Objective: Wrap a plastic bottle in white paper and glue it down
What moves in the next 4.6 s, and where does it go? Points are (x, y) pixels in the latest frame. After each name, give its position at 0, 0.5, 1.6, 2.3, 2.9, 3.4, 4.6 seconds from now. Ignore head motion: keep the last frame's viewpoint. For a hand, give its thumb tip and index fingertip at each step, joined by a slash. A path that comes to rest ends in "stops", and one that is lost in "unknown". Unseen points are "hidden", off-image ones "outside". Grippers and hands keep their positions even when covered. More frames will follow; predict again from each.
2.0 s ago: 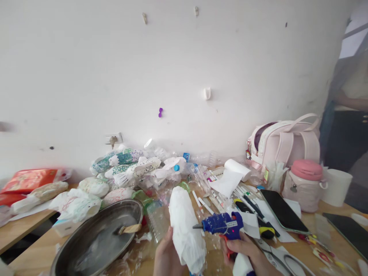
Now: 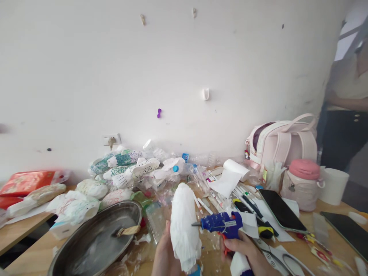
plastic bottle wrapped in white paper: (185, 226) (189, 225) (185, 217) (193, 223) (191, 205) (188, 212) (189, 211)
blue hot glue gun: (225, 225) (226, 224) (225, 225) (238, 216) (244, 213) (242, 216) (240, 219)
left hand: (175, 219)/(188, 216) (179, 238)/(194, 233) (188, 238)/(191, 234) (188, 262)/(199, 242) (186, 229)/(185, 226) (172, 222)/(171, 227) (174, 217)/(175, 236)
right hand: (224, 240)/(224, 249) (224, 240)/(222, 247) (223, 240)/(222, 251) (237, 227)/(233, 237) (241, 223)/(236, 230) (238, 228)/(233, 234) (231, 226)/(228, 240)

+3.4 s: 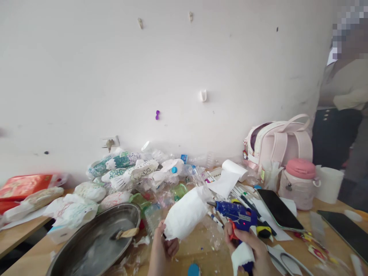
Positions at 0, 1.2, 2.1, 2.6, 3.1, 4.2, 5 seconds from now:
plastic bottle wrapped in white paper: (186, 213) (187, 212) (187, 212) (185, 211) (185, 211) (186, 211) (169, 208)
blue hot glue gun: (238, 215) (236, 218) (235, 218) (235, 218) (235, 217) (233, 217) (218, 229)
left hand: (169, 223)/(169, 228) (172, 218)/(173, 237) (172, 220)/(173, 238) (171, 220)/(171, 239) (170, 220)/(171, 239) (171, 225)/(171, 240) (171, 222)/(168, 236)
right hand: (234, 227)/(230, 234) (227, 226)/(226, 240) (226, 226)/(232, 248) (227, 227)/(233, 248) (226, 225)/(228, 237) (226, 224)/(226, 238) (214, 240)/(211, 238)

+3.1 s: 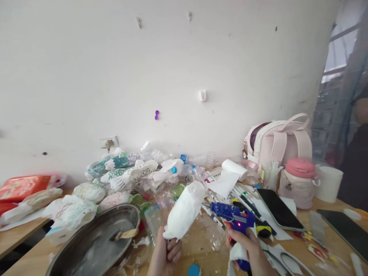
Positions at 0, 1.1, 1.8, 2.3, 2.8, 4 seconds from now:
plastic bottle wrapped in white paper: (185, 211) (186, 211) (169, 209) (171, 214) (172, 221) hidden
blue hot glue gun: (235, 217) (234, 217) (218, 229) (215, 236) (214, 239) (253, 228)
right hand: (227, 226)/(228, 237) (227, 224)/(226, 238) (215, 240)/(211, 238) (213, 247)/(207, 235) (212, 251)/(205, 236) (236, 231)/(233, 230)

